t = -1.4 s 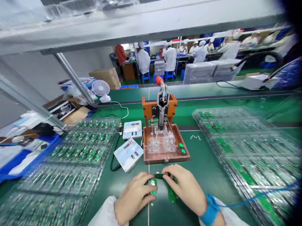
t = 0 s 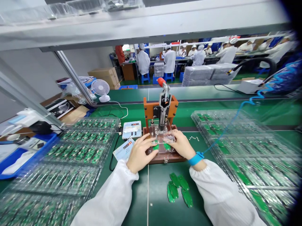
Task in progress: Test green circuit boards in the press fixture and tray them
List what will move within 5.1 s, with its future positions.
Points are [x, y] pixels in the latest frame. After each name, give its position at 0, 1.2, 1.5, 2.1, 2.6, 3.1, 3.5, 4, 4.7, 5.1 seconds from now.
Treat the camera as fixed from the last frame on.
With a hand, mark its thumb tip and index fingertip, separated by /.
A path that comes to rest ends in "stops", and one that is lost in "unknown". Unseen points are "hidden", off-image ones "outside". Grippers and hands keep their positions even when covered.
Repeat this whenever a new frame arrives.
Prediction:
red-handled press lever: [161, 82] [161, 76] [170, 106] [165, 120] [165, 121] [165, 121] [164, 121] stops
left hand: [155, 149]/[157, 145] [174, 178]/[175, 176] [175, 178]/[175, 175] [177, 178]/[173, 175] [176, 174]/[178, 172] [178, 180]/[180, 171] [169, 169]/[164, 172] [135, 156]/[133, 134] [135, 157]/[133, 133] [132, 160]/[130, 134]
right hand: [164, 139]/[164, 137] [156, 50]/[152, 71] [176, 104]/[162, 83] [168, 137]/[165, 128] [165, 138]/[165, 127] [162, 138]/[165, 127] stops

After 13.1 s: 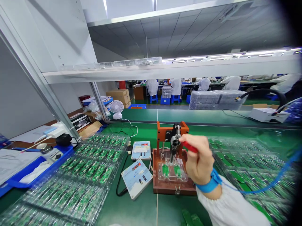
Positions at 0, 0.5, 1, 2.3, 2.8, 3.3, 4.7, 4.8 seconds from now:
red-handled press lever: [188, 145] [174, 109] stops
green oval circuit board: [177, 171] [177, 171] [177, 171] [250, 182] [257, 184] hidden hidden hidden
green oval circuit board: hidden outside outside outside outside outside [162, 175] [162, 174]
green oval circuit board: [197, 221] [197, 221] [197, 221] [197, 221] [197, 221] [197, 221] outside outside
right hand: [190, 148]/[183, 137] [171, 101]/[168, 107] [192, 148]/[188, 146] [243, 188]/[238, 186] [250, 175]/[252, 175] [249, 175]/[248, 174] outside outside

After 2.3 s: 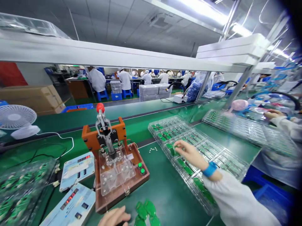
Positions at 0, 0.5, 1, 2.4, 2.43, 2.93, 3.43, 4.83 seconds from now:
green oval circuit board: [174, 151] [179, 147] hidden hidden hidden hidden hidden hidden
green oval circuit board: [140, 222] [140, 222] [140, 222] [105, 193] [104, 191] [107, 182] [112, 183] [108, 185]
green oval circuit board: [150, 208] [150, 208] [150, 208] outside outside [154, 214] [133, 177] [123, 176]
green oval circuit board: [155, 222] [155, 222] [155, 222] [155, 222] [155, 222] [155, 222] [155, 222] outside
right hand: [172, 157]/[170, 157] [176, 143]/[177, 143] [174, 145]/[174, 144] outside/[155, 217] outside/[156, 221] [156, 225]/[154, 222] [132, 186]/[132, 179] outside

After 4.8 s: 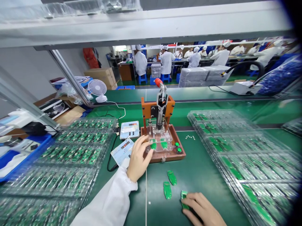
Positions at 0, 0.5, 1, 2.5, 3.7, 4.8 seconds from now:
red-handled press lever: [158, 82] [158, 82] [158, 83] [163, 117] stops
green oval circuit board: [184, 200] [175, 184] [175, 184] [175, 184] [175, 184] hidden
left hand: [150, 149]/[152, 144] [150, 151]/[154, 151] [169, 176]/[171, 173] [171, 181]/[169, 175] [133, 156]/[133, 134] [131, 159]/[129, 134]
right hand: [185, 209]/[181, 204] [191, 145]/[188, 140] [159, 68]/[155, 83] [166, 136]/[162, 130] stops

